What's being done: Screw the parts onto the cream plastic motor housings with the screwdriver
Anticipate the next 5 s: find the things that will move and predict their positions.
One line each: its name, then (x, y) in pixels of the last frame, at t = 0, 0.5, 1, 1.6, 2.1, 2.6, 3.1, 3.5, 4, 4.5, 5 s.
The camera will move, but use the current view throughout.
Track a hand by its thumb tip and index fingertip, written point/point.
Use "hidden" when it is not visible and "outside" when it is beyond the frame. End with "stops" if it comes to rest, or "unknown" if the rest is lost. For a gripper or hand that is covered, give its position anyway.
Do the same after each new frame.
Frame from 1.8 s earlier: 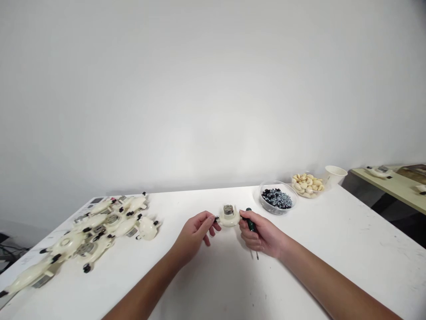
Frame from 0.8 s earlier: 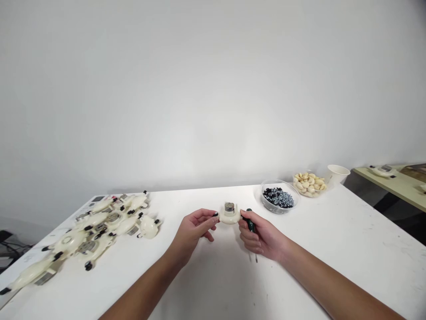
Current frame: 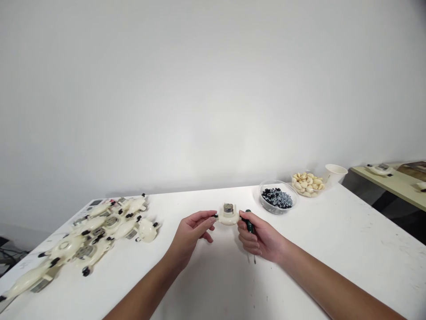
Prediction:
cream plastic motor housing: (228, 216) (224, 219) (223, 234) stops
green-handled screwdriver: (251, 230) (248, 238) (250, 250) (243, 214) (237, 225) (242, 216) (249, 217) (247, 221) (241, 218) stops
left hand: (216, 218)/(217, 214) (214, 218)/(215, 214) (216, 227)/(218, 224) (215, 222)/(222, 216) (214, 220)/(221, 215) (214, 221)/(222, 213) stops
right hand: (239, 212)/(244, 229) (236, 216)/(234, 234) (232, 237)/(231, 249) (246, 203)/(243, 213) (238, 227)/(234, 226) (241, 221)/(236, 214) (242, 219)/(242, 223) (243, 225)/(243, 222) (242, 221)/(238, 220) stops

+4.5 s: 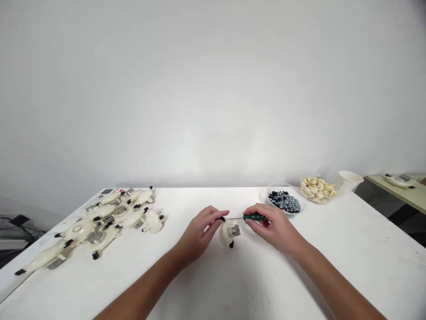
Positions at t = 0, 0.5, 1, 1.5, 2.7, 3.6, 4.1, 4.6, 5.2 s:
cream plastic motor housing: (229, 231) (228, 231) (229, 233) (230, 233) (229, 234) (230, 230) (227, 232) (221, 231) (212, 226)
green-handled screwdriver: (248, 217) (248, 218) (248, 218) (248, 220) (248, 222) (241, 221) (241, 223) (241, 220) (242, 218)
small black plastic part: (222, 219) (222, 219) (223, 219) (223, 221) (223, 221) (227, 214) (224, 217) (222, 213) (216, 209)
left hand: (219, 221)/(230, 213) (219, 220)/(230, 212) (219, 221)/(230, 214) (220, 223)/(231, 215) (220, 222)/(230, 215) (222, 220)/(227, 217) (224, 220)/(232, 222) (220, 211)/(230, 220) (213, 207)/(220, 209)
right hand: (248, 220)/(244, 218) (248, 221)/(243, 220) (248, 219)/(243, 221) (247, 223)/(246, 222) (244, 216)/(249, 231) (238, 226)/(244, 230) (233, 234)/(242, 233) (231, 225)/(236, 232) (240, 221)/(242, 227)

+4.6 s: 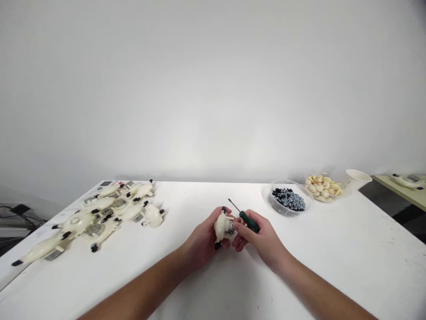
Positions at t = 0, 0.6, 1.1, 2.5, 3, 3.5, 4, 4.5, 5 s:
cream plastic motor housing: (224, 228) (214, 222) (216, 222) (214, 223) (215, 223) (217, 223) (214, 223) (216, 222) (218, 223)
small black plastic part: (224, 209) (218, 205) (219, 206) (216, 205) (215, 207) (218, 205) (217, 204) (218, 204) (220, 206)
left hand: (223, 207)/(233, 217) (216, 203)/(223, 205) (216, 204)/(222, 204) (216, 205)/(219, 204) (214, 203)/(219, 206) (217, 207)/(221, 204) (217, 206)/(220, 208) (216, 204)/(221, 204) (217, 205)/(223, 205)
right hand: (235, 222)/(239, 229) (243, 219)/(245, 224) (242, 221)/(243, 226) (242, 221)/(243, 221) (243, 222)/(243, 222) (243, 222)/(243, 221) (243, 222)/(244, 222) (242, 222)/(243, 222) (246, 216)/(242, 221)

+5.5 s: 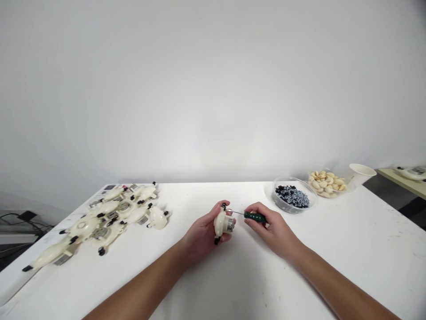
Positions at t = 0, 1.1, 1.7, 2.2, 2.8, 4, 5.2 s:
cream plastic motor housing: (223, 223) (224, 226) (223, 226) (234, 244) (218, 220) (226, 226) (226, 227)
green-handled screwdriver: (248, 215) (249, 217) (247, 219) (244, 226) (251, 209) (249, 219) (250, 218)
small black plastic part: (224, 206) (225, 209) (224, 208) (238, 225) (219, 203) (224, 209) (224, 209)
left hand: (221, 205)/(228, 205) (221, 205)/(231, 209) (222, 205)/(230, 211) (236, 219)/(244, 226) (217, 200)/(230, 206) (229, 229)/(232, 219) (230, 223)/(233, 219)
right hand: (247, 219)/(246, 216) (247, 220)/(248, 223) (246, 219)/(251, 226) (246, 214)/(246, 230) (251, 207)/(251, 215) (246, 223)/(245, 222) (247, 221)/(246, 223)

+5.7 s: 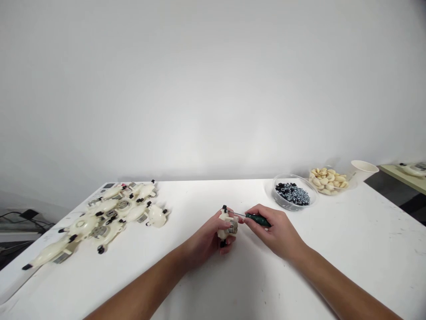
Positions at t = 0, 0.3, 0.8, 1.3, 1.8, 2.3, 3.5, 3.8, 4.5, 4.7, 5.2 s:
green-handled screwdriver: (250, 216) (250, 216) (249, 217) (249, 218) (248, 219) (249, 218) (250, 217) (250, 217) (250, 219) (249, 226) (252, 223)
left hand: (232, 223)/(235, 220) (234, 223)/(234, 219) (233, 225)/(235, 221) (220, 224)/(226, 217) (224, 229)/(230, 218) (233, 222)/(235, 220) (236, 231)/(234, 225) stops
right hand: (246, 218)/(246, 220) (246, 219)/(246, 222) (246, 219)/(245, 221) (246, 221)/(245, 222) (245, 222)/(244, 222) (246, 221)/(244, 222) (249, 220)/(247, 222) (249, 221)/(248, 223) (243, 218)/(248, 227) (245, 215)/(252, 242) (244, 222)/(257, 237)

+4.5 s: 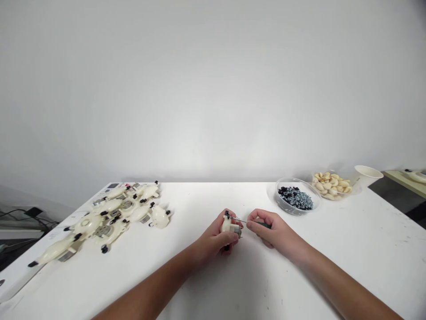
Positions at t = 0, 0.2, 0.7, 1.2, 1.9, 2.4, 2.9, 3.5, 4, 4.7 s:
cream plastic motor housing: (230, 229) (230, 230) (230, 231) (229, 232) (235, 245) (233, 292) (231, 283) (233, 249) (238, 245) (239, 245)
green-handled screwdriver: (253, 222) (252, 229) (255, 226) (254, 225) (262, 212) (222, 221) (226, 220) (257, 216) (256, 222) (258, 223)
small black plastic part: (227, 213) (227, 214) (228, 215) (228, 217) (206, 228) (206, 228) (221, 225) (243, 222) (243, 227) (245, 227)
left hand: (240, 236)/(234, 226) (240, 237)/(235, 226) (238, 235)/(233, 228) (238, 237)/(235, 228) (241, 263)/(246, 244) (229, 319)/(244, 299) (230, 304)/(244, 283) (236, 244)/(241, 239) (236, 232)/(248, 238) (240, 224)/(254, 242)
right hand: (246, 221)/(250, 230) (248, 217)/(255, 245) (247, 225)/(260, 240) (247, 227)/(257, 236) (253, 214)/(265, 224) (211, 226)/(215, 224) (218, 225)/(221, 230) (245, 218)/(240, 221) (245, 222)/(240, 229) (250, 225)/(242, 232)

